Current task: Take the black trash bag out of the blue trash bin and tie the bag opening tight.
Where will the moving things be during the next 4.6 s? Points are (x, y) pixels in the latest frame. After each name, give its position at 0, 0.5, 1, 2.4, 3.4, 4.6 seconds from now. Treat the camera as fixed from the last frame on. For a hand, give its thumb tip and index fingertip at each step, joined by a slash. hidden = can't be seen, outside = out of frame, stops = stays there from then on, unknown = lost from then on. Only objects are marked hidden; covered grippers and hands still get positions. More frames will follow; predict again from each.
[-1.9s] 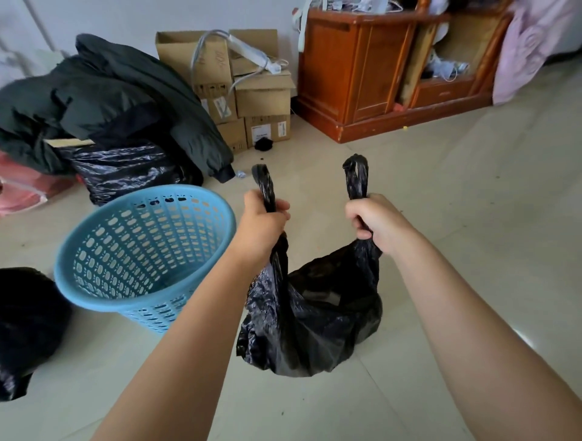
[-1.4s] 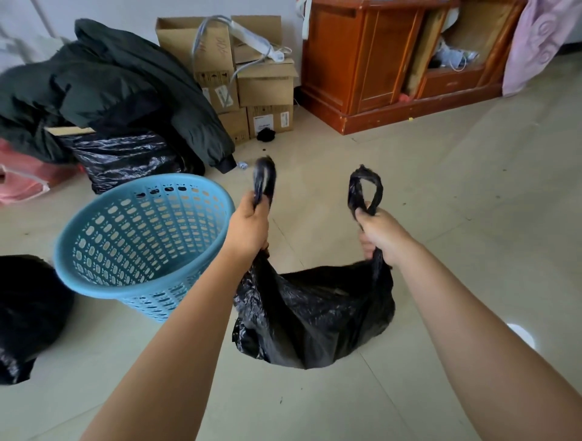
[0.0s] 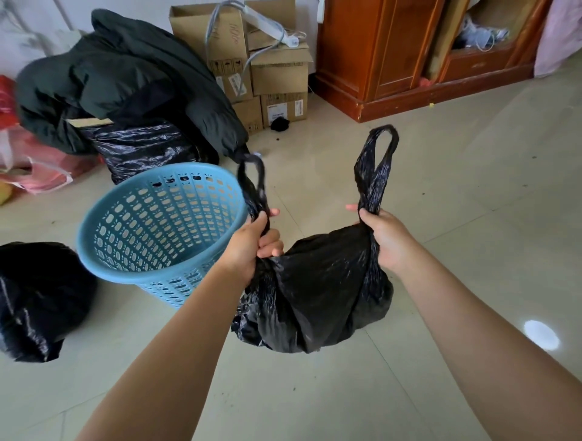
black trash bag with loop handles: (316, 289) (308, 314) (309, 315) (313, 309) (316, 306) (321, 330)
left hand: (265, 212)/(279, 216) (282, 263)/(277, 261) (292, 227)/(308, 255) (301, 255)/(295, 257) (292, 233)/(292, 229) (280, 324)/(252, 317)
right hand: (357, 211)/(341, 206) (333, 237)/(335, 247) (312, 264)/(320, 281) (328, 244)/(325, 244) (324, 236)/(320, 238) (372, 283)/(371, 282)

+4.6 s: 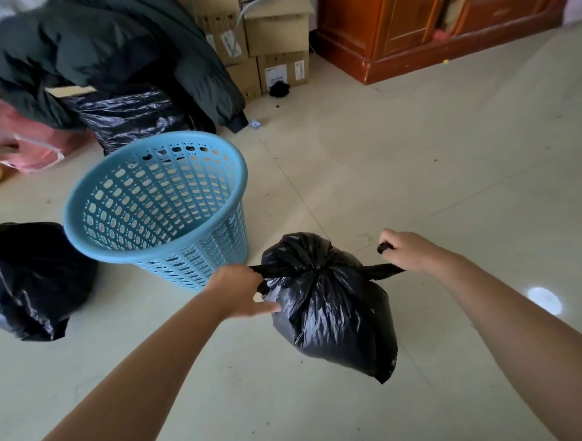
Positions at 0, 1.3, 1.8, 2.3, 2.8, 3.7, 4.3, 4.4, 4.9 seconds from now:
black trash bag with loop handles: (329, 305) (349, 279) (319, 326) (288, 348) (318, 336) (320, 282) (299, 292) (300, 296) (323, 301)
left hand: (285, 300)/(256, 293) (319, 225)/(325, 250) (289, 255)/(285, 260) (312, 281)/(287, 285) (302, 268)/(294, 283) (287, 256)/(299, 253) (299, 257)/(286, 263) (301, 261)/(280, 269) (304, 287)/(275, 285)
right hand: (383, 256)/(382, 255) (393, 221)/(379, 220) (373, 230)/(375, 241) (346, 216)/(341, 212) (327, 252)/(322, 255) (329, 196)/(337, 217) (330, 256)/(326, 275) (329, 257)/(324, 279) (342, 243)/(327, 240)

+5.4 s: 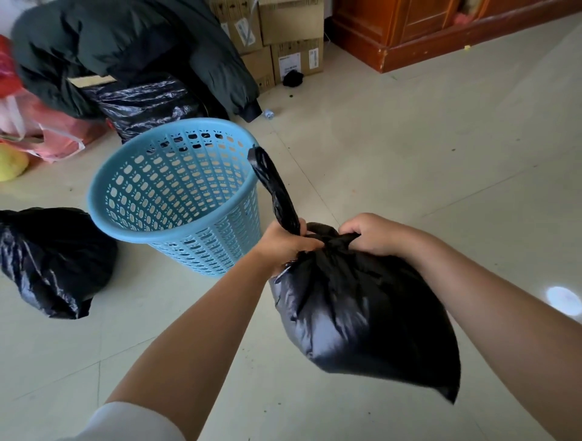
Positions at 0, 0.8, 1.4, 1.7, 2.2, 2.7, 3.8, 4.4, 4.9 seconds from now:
black trash bag with loop handles: (362, 311) (325, 311) (316, 292) (315, 311) (322, 313) (324, 314) (324, 308) (214, 349) (14, 375)
left hand: (315, 250)/(298, 238) (281, 243)/(292, 239) (290, 239)/(284, 230) (302, 275)/(307, 264) (316, 274)/(320, 269) (319, 274)/(324, 270) (293, 258)/(290, 279) (173, 237)/(169, 247) outside
right hand: (350, 249)/(354, 252) (332, 258)/(323, 262) (330, 268)/(336, 262) (333, 293)/(346, 303) (328, 265)/(317, 258) (338, 274)/(330, 271) (349, 259)/(344, 257) (251, 275)/(252, 282) (59, 321)/(80, 320)

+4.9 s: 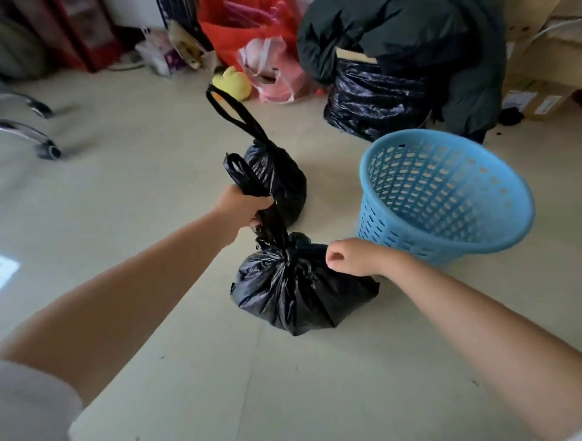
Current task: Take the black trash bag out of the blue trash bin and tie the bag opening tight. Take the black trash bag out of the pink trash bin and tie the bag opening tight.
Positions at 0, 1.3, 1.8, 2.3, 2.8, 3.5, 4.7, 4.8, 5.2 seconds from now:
black trash bag with loop handles: (300, 286) (135, 251) hidden hidden hidden hidden hidden hidden hidden
knotted black trash bag with a long loop: (277, 180) (224, 84) hidden hidden hidden hidden hidden hidden hidden
right hand: (328, 262)/(328, 266) outside unknown

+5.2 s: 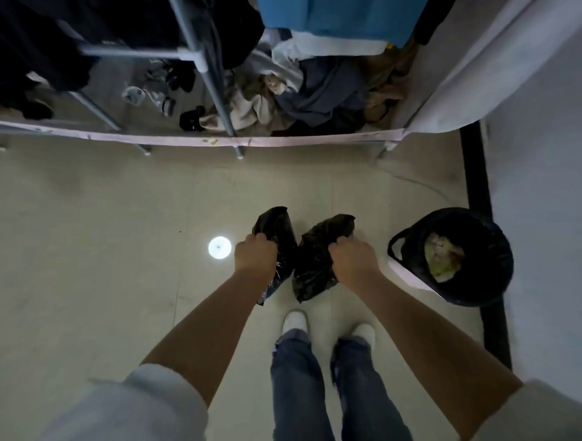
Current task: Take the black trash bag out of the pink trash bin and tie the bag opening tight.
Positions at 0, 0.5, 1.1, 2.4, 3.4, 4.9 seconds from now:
black trash bag with loop handles: (276, 246) (274, 220) (275, 239) stops
knotted black trash bag with a long loop: (318, 257) (314, 223) (324, 227) stops
black trash bag holding yellowish scraps: (457, 256) (457, 256) (457, 256) (462, 255) (463, 257) (480, 268)
left hand: (261, 262)/(264, 250) (288, 223)/(285, 214) (407, 275)/(401, 264) (463, 275)/(450, 270) (435, 253)/(431, 245) (452, 257)/(454, 269)
right hand: (338, 252)/(333, 246) (332, 209)/(328, 203) (469, 269)/(465, 258) (466, 273)/(465, 269) (516, 271)/(511, 276) (539, 264)/(554, 271)

